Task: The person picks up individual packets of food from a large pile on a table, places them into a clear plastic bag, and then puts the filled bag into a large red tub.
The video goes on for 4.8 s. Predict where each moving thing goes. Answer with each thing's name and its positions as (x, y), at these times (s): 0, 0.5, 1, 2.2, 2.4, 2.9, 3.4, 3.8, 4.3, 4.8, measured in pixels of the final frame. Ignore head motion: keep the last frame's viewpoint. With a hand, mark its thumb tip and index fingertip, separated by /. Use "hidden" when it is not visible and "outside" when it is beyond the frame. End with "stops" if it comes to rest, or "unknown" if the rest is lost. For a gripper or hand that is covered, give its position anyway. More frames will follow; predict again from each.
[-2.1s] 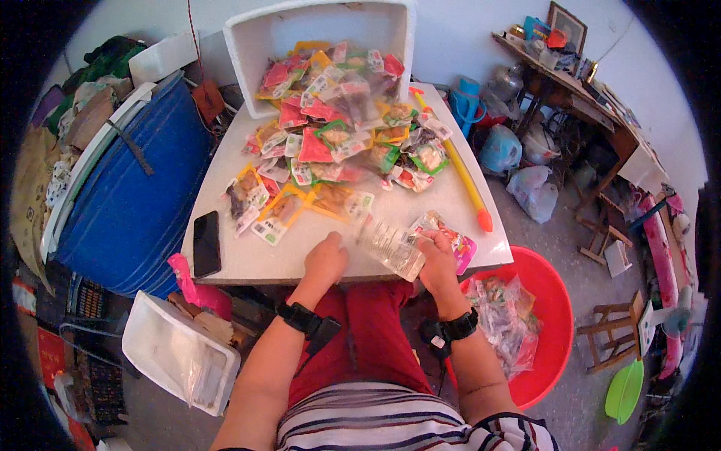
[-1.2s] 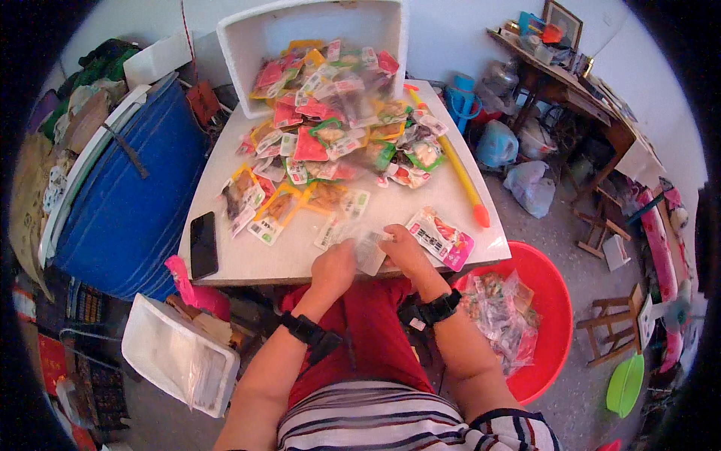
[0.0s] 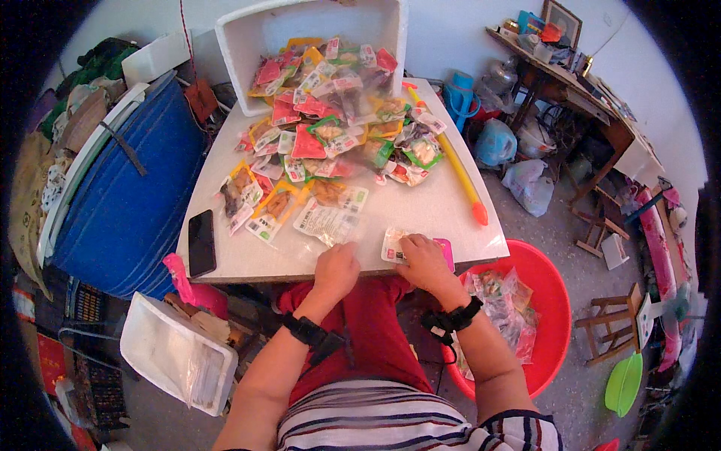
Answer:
pink and white food packet: (327, 222) (328, 222) (325, 224) (325, 222) (325, 222) (323, 222) (327, 228) (316, 229) (312, 230) (308, 237)
pink and white food packet: (415, 249) (403, 238) (395, 284) (394, 260) (400, 250) (374, 257) (343, 246) (327, 240) (325, 235) (331, 232)
clear plastic bag: (329, 224) (329, 226) (325, 228) (328, 230) (328, 228) (334, 234) (337, 243) (328, 238) (329, 236) (323, 233)
left hand: (352, 257)/(354, 248) (352, 259)/(353, 245) (372, 275)/(367, 271) (346, 255)/(343, 255) (344, 252)/(342, 254) (356, 257)/(350, 258) (356, 268)/(352, 269) (357, 273)/(354, 269) (349, 273)/(351, 261) (300, 191)/(304, 192)
right hand: (397, 267)/(405, 245) (401, 237)/(407, 236) (392, 273)/(386, 266) (416, 267)/(417, 256) (422, 260)/(423, 249) (393, 261)/(393, 248) (385, 260)/(385, 249) (362, 259)/(359, 246) (385, 250)/(385, 243) (402, 233)/(403, 220)

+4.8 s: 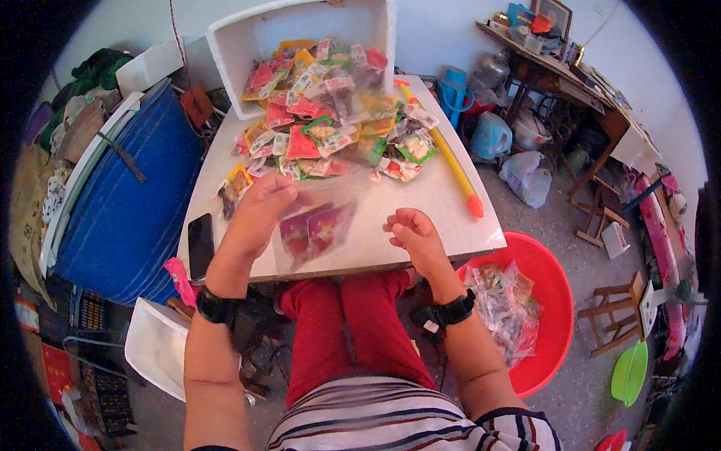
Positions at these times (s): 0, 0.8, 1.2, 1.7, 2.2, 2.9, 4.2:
pink and white food packet: (302, 235) (389, 292) (453, 306) (481, 340) hidden hidden hidden
pink and white food packet: (326, 229) (383, 305) (448, 313) (478, 344) (498, 360) hidden hidden
clear plastic bag: (315, 229) (442, 286) (488, 299) (496, 335) (510, 345) stops
left hand: (293, 189)/(297, 191) (304, 279)/(309, 274) (308, 309)/(308, 306) (305, 306)/(306, 302) (305, 305)/(305, 301) (396, 373)/(407, 365) (395, 397)/(410, 390)
right hand: (397, 227)/(397, 214) (408, 289)/(411, 289) (478, 304)/(472, 300) (497, 342)/(494, 338) (531, 380)/(528, 381) (369, 315)/(362, 311) (344, 337)/(337, 336)

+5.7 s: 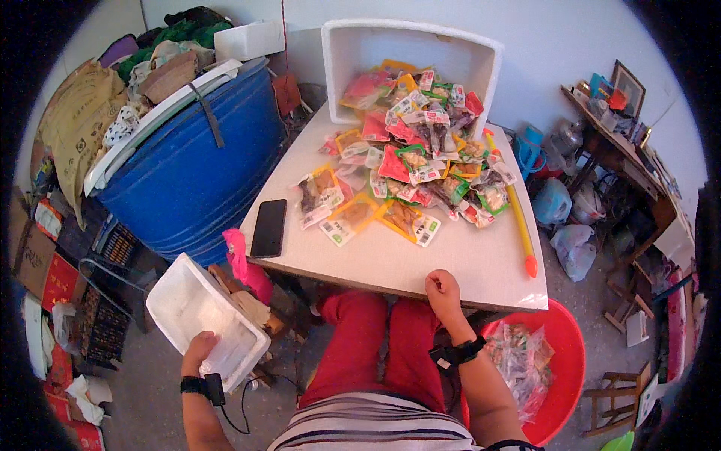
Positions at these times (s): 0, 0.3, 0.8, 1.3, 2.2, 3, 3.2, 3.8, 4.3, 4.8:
clear plastic bag: hidden (216, 337) (209, 335) (321, 275) (390, 251) (403, 245) (403, 247) (414, 234) (408, 234) (404, 237)
clear packet of dark meat: hidden hidden hidden hidden hidden hidden (453, 202) (463, 205) (451, 200) (466, 219)
left hand: (216, 338)/(213, 337) (213, 340)/(210, 342) (193, 316)/(193, 319) (317, 253)/(316, 256) (373, 242)/(372, 240) (418, 271)/(407, 267) (412, 269)/(406, 267) (412, 264)/(410, 261) (409, 273)/(411, 257) (410, 275)/(408, 264)
right hand: (428, 281)/(430, 279) (428, 281)/(429, 279) (428, 283)/(428, 279) (420, 273)/(421, 271) (407, 245)/(411, 237) (420, 250)/(420, 246) (421, 253)/(421, 247) (455, 229)/(456, 224) (446, 208)/(449, 207) (482, 241)/(484, 244)

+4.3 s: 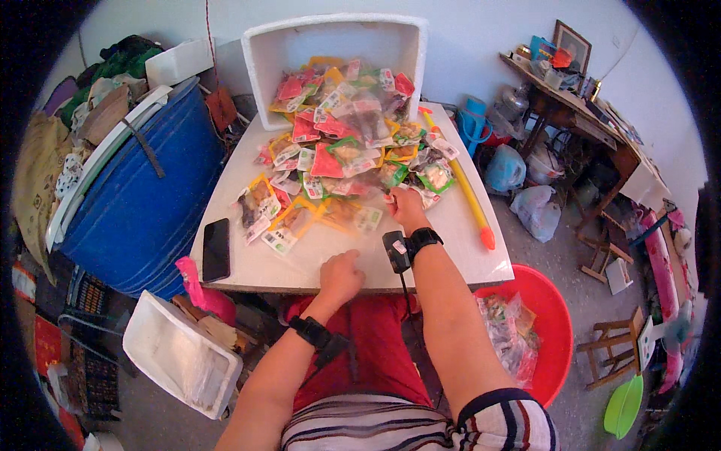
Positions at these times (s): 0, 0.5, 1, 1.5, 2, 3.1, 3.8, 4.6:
clear plastic bag: (347, 231) (344, 235) (337, 241) (332, 244) (328, 246) (347, 249) (355, 249) (355, 249)
clear packet of dark meat: (389, 187) (402, 205) (407, 264) (400, 270) (385, 263) (347, 237) stops
clear packet of dark meat: (254, 211) (254, 211) (254, 211) (254, 211) (254, 211) (254, 211) (248, 209) (363, 270)
left hand: (356, 271)/(355, 254) (357, 272)/(354, 262) (358, 267)/(356, 262) (362, 262)/(356, 258) (367, 264)/(366, 258) (370, 270)/(368, 261) (244, 228)/(241, 227) (319, 254)/(325, 245)
right hand: (386, 197)/(389, 194) (425, 223)/(427, 226) (441, 280)/(439, 281) (435, 278)/(433, 281) (415, 270)/(419, 276) (394, 258)/(393, 254) (401, 258)/(401, 253) (405, 277)/(397, 267)

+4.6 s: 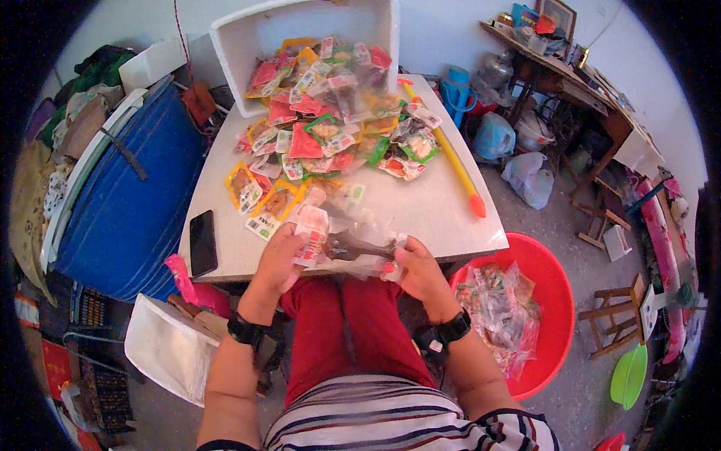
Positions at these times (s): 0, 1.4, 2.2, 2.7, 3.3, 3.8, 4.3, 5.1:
clear plastic bag: (347, 225) (330, 226) (336, 233) (330, 230) (366, 259) (457, 273) (508, 320) (510, 322)
clear packet of dark meat: (338, 216) (330, 212) (336, 223) (333, 220) (349, 244) (424, 255) (504, 312) hidden
clear packet of dark meat: (349, 247) (384, 262) (325, 241) (316, 238) (344, 265) (438, 282) (507, 330) hidden
left hand: (305, 234)/(311, 224) (368, 257)/(362, 258) (363, 270)/(361, 266) (361, 279)/(364, 262) (363, 301)/(370, 293) (349, 313)/(351, 301) (329, 321)/(330, 308) (330, 321)/(330, 309)
right hand: (397, 252)/(389, 242) (417, 262)/(409, 261) (371, 248)/(366, 244) (388, 260)/(387, 255) (370, 265)/(364, 266) (461, 267)/(455, 267) (518, 313)/(516, 313) (516, 331)/(517, 332)

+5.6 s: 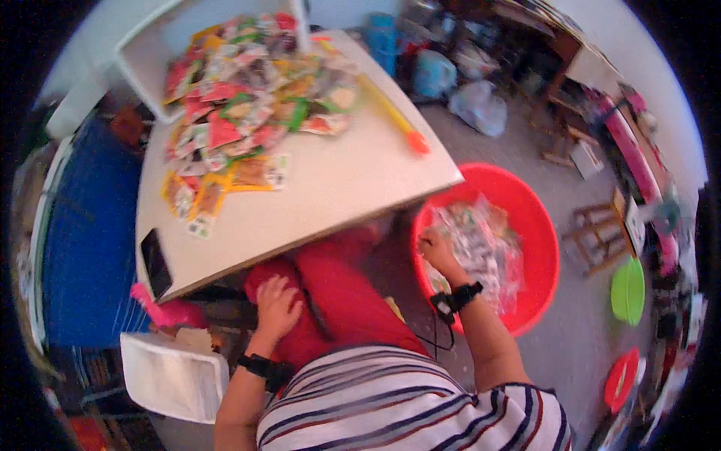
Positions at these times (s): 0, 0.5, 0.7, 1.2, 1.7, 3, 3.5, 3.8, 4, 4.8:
clear plastic bag: hidden hidden hidden hidden (190, 374) (196, 195) (246, 189) (249, 195) (238, 207) (246, 204)
yellow food packet: (207, 205) (207, 205) (207, 205) (207, 205) (207, 205) (211, 199) (256, 187) (249, 186) (253, 186) (255, 186)
left hand: (297, 304)/(293, 291) (201, 332)/(193, 326) (182, 364)/(169, 360) (187, 379)/(187, 382) (193, 384)/(192, 387) (206, 217)/(204, 220) (257, 208)/(256, 212) (256, 220)/(253, 222) (231, 228)/(229, 230) (244, 230)/(239, 228)
right hand: (419, 243)/(419, 242) (331, 285)/(326, 277) (331, 286)/(326, 279) (330, 284)/(325, 276) (329, 283)/(325, 277) (259, 228)/(258, 223) (278, 205)/(280, 203) (263, 209)/(266, 208) (260, 215)/(266, 211) (283, 161)/(277, 154)

